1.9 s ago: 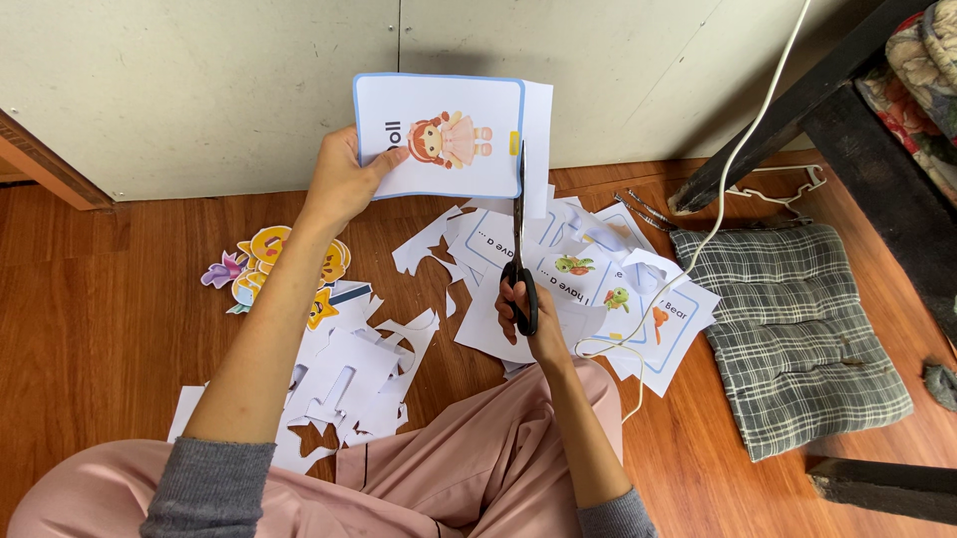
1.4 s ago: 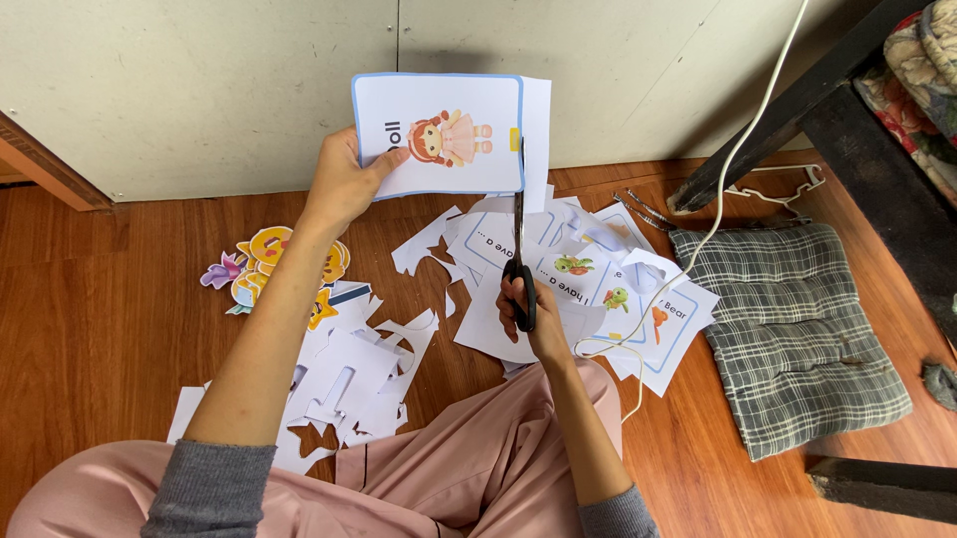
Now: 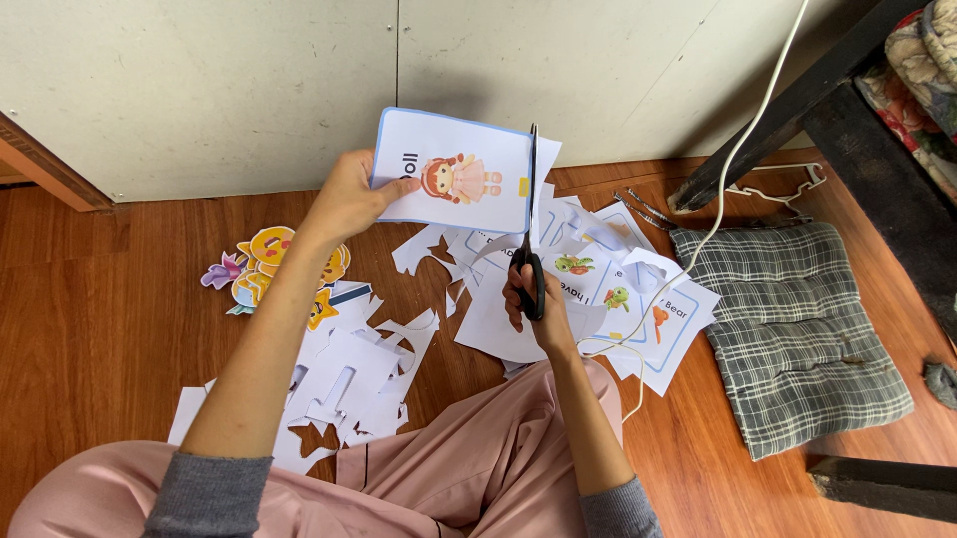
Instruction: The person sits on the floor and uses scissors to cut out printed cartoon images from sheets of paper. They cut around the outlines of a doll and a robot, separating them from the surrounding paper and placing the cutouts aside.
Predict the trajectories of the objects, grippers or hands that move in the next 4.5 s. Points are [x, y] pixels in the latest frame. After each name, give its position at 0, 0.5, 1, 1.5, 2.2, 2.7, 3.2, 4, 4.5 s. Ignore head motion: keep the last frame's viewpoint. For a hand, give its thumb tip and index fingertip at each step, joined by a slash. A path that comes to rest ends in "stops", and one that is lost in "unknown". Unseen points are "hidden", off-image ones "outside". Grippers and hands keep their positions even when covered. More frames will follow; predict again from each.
black-handled scissors: [526, 251] [527, 249] [528, 258] [522, 249] [486, 268] [454, 306] [450, 309] [445, 298] [519, 256]
doll picture card: [455, 173] [452, 186] [432, 181] [418, 195] [303, 246] [295, 249] [286, 253] stops
robot picture sheet: hidden hidden hidden hidden hidden [531, 310] [531, 310] [529, 307] [418, 273]
white paper border strip: hidden hidden hidden [461, 298] [456, 272] [456, 272] [456, 272] [456, 272] [335, 210]
left hand: [415, 183]/[416, 173] [413, 192]/[412, 185] [393, 181]/[388, 171] [385, 188]/[382, 174] [291, 265]/[278, 254] [304, 265]/[234, 233] [342, 290]/[304, 257] [374, 312]/[353, 281] [411, 309]/[399, 290]
right hand: [531, 264]/[517, 288] [532, 263]/[515, 285] [535, 273]/[528, 299] [517, 263]/[508, 280] [466, 301]/[491, 296] [479, 346]/[480, 307] [483, 348]/[475, 312] [469, 323]/[470, 295] [466, 285]/[494, 269]

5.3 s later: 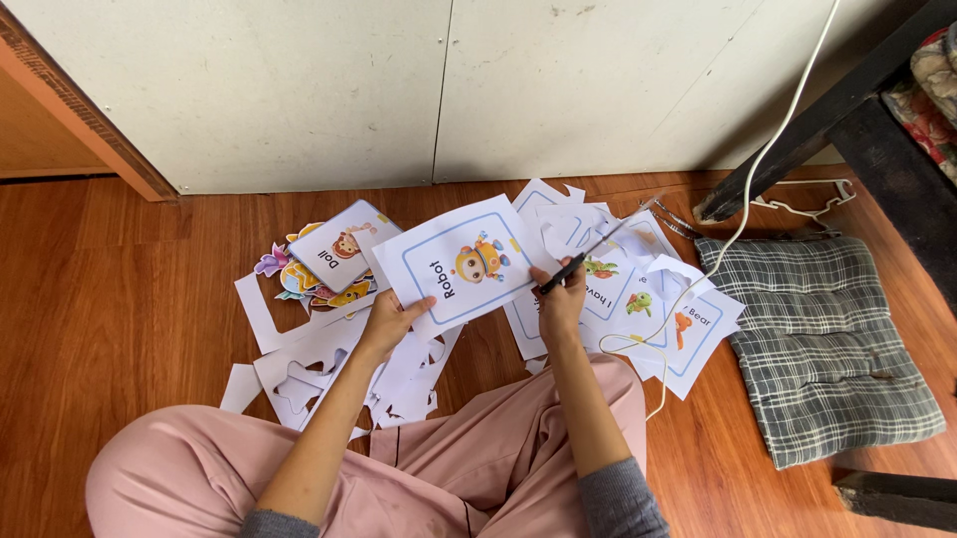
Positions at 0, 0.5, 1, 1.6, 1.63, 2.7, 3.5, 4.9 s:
black-handled scissors: [580, 259] [592, 241] [509, 272] [518, 264] [518, 264] [524, 262] [513, 274] [514, 274]
robot picture sheet: [461, 263] [436, 229] [430, 211] [443, 210] [442, 209] [440, 205] [422, 188] [428, 182]
left hand: [432, 302]/[432, 295] [402, 277]/[406, 270] [403, 262]/[402, 258] [420, 272]/[421, 273] [418, 270]/[419, 274] [402, 254]/[402, 253] [376, 218]/[377, 211] [378, 205]/[378, 201]
right hand: [535, 271]/[562, 265] [547, 254]/[566, 256] [511, 289]/[490, 302] [518, 278]/[500, 295] [518, 279]/[501, 296] [531, 283]/[512, 299] [520, 293]/[510, 313] [515, 293]/[513, 313]

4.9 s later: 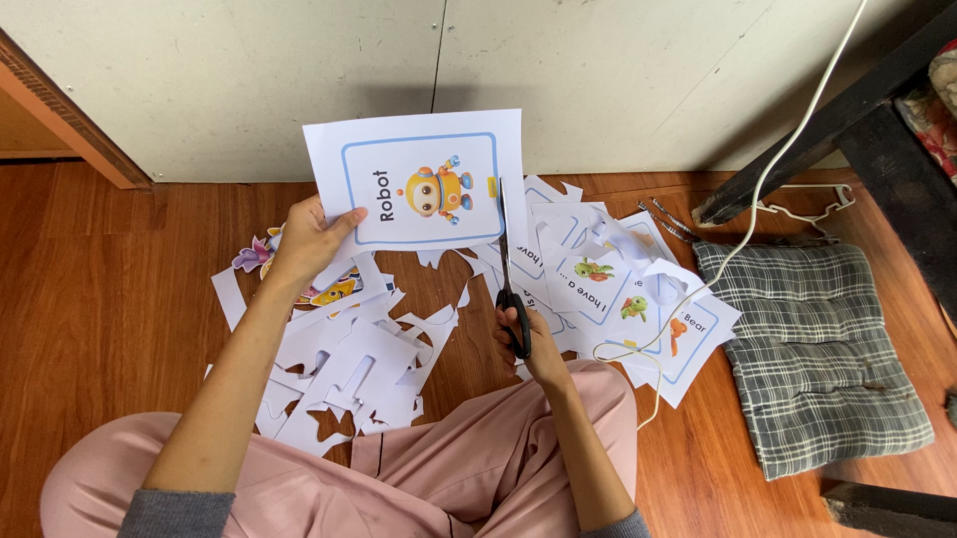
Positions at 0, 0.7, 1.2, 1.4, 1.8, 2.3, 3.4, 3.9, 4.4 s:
black-handled scissors: [507, 287] [507, 287] [502, 281] [505, 268] [512, 258] [508, 248] [517, 246] [507, 250] [516, 256]
robot picture sheet: [419, 188] [417, 191] [420, 197] [426, 207] [432, 205] [431, 199] [444, 213] [443, 203] [431, 177]
left hand: [364, 212]/[365, 207] [364, 218]/[365, 216] [367, 219]/[367, 219] [370, 228]/[374, 224] [376, 230]/[381, 224] [377, 223]/[379, 216] [386, 229]/[386, 224] [436, 236]/[452, 225] [464, 223]/[446, 211]
right hand: [508, 307]/[505, 328] [512, 306]/[504, 328] [509, 300]/[493, 321] [513, 287]/[496, 308] [516, 271]/[501, 293] [512, 260]/[503, 288] [523, 255]/[510, 283] [511, 261]/[495, 284] [518, 271]/[501, 290]

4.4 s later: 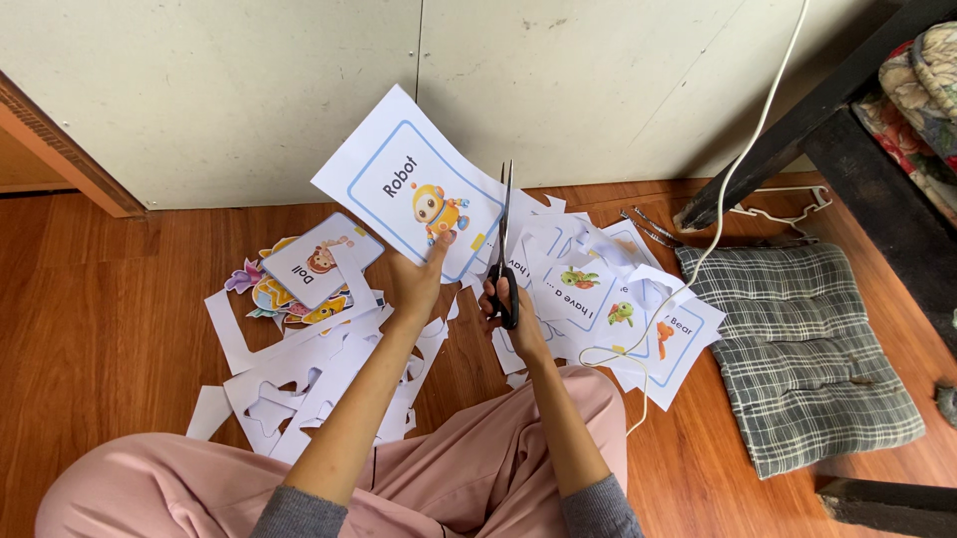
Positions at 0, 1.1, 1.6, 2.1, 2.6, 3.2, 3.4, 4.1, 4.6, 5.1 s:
robot picture sheet: [416, 191] [410, 154] [421, 159] [419, 158] [421, 154] [420, 154] [418, 155] [436, 169] [433, 171] [448, 189]
left hand: [449, 234]/[431, 223] [415, 198]/[410, 193] [429, 207]/[426, 205] [427, 208]/[425, 205] [416, 199]/[413, 193] [415, 198]/[414, 194] [415, 198]/[413, 194] [428, 213]/[426, 208] [428, 216]/[427, 211] [438, 233]/[434, 232]
right hand: [504, 278]/[489, 297] [498, 287]/[488, 311] [502, 282]/[481, 304] [504, 282]/[490, 306] [494, 288]/[488, 311] [488, 288]/[485, 310] [486, 288]/[486, 312] [491, 281]/[492, 300] [487, 283]/[488, 302] [498, 270]/[494, 297]

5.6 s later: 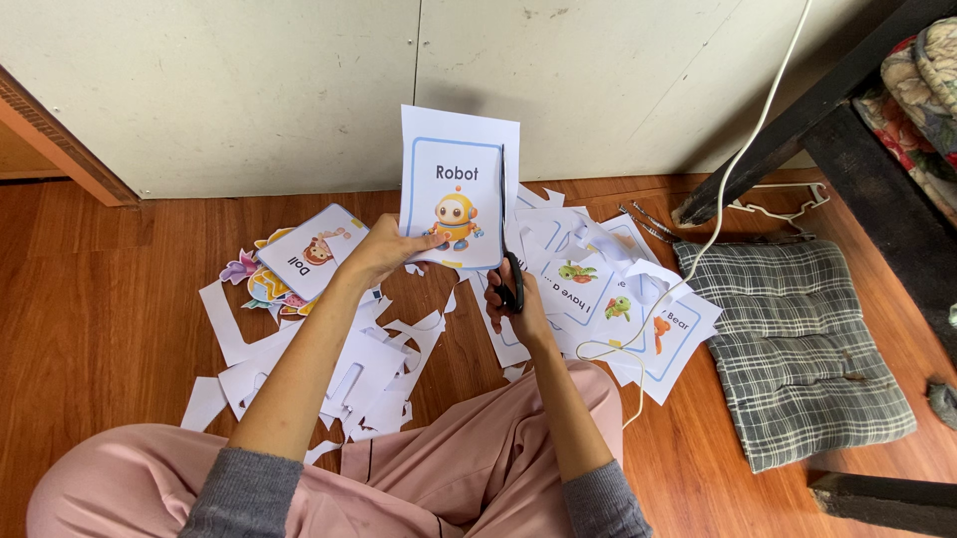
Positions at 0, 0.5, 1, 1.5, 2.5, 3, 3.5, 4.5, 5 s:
black-handled scissors: [505, 251] [507, 249] [514, 245] [509, 256] [528, 244] [521, 240] [516, 250] [513, 258] [511, 258]
robot picture sheet: [456, 194] [461, 209] [463, 183] [441, 180] [481, 213] [470, 209] [441, 175] [437, 164] [438, 163]
left hand: [444, 239]/[439, 236] [445, 249]/[443, 244] [387, 211]/[407, 212] [423, 219]/[425, 215] [482, 261]/[483, 248] [469, 259]/[473, 251] [416, 214]/[419, 210] [403, 192]/[403, 195] [405, 189]/[403, 195]
right hand: [508, 258]/[499, 288] [510, 258]/[502, 286] [508, 262]/[501, 282] [512, 273]/[497, 292] [527, 250]/[496, 261] [525, 256]/[497, 272] [528, 268]/[507, 290] [521, 273]/[507, 298] [515, 273]/[511, 300]

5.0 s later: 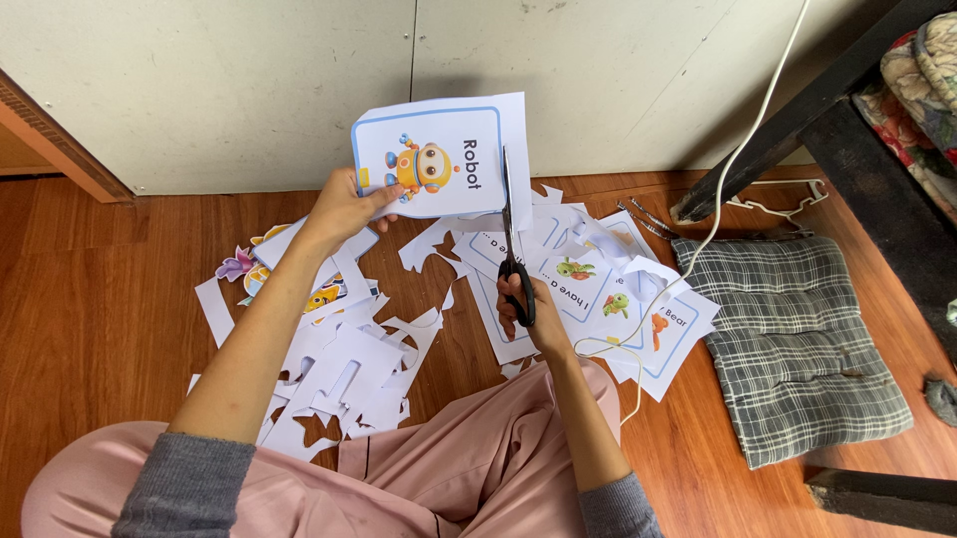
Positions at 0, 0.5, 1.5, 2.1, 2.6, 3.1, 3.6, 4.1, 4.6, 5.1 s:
robot picture sheet: [435, 161] [444, 179] [448, 202] [441, 166] [440, 171] [449, 180] [427, 158] [427, 136] [426, 134] [439, 149]
left hand: [402, 188]/[401, 194] [410, 203]/[406, 212] [414, 224]/[410, 227] [388, 211]/[421, 196] [454, 222]/[450, 221] [470, 230]/[467, 227] [435, 204]/[429, 196] [419, 178]/[415, 171] [417, 176]/[413, 171] [423, 188]/[420, 186]

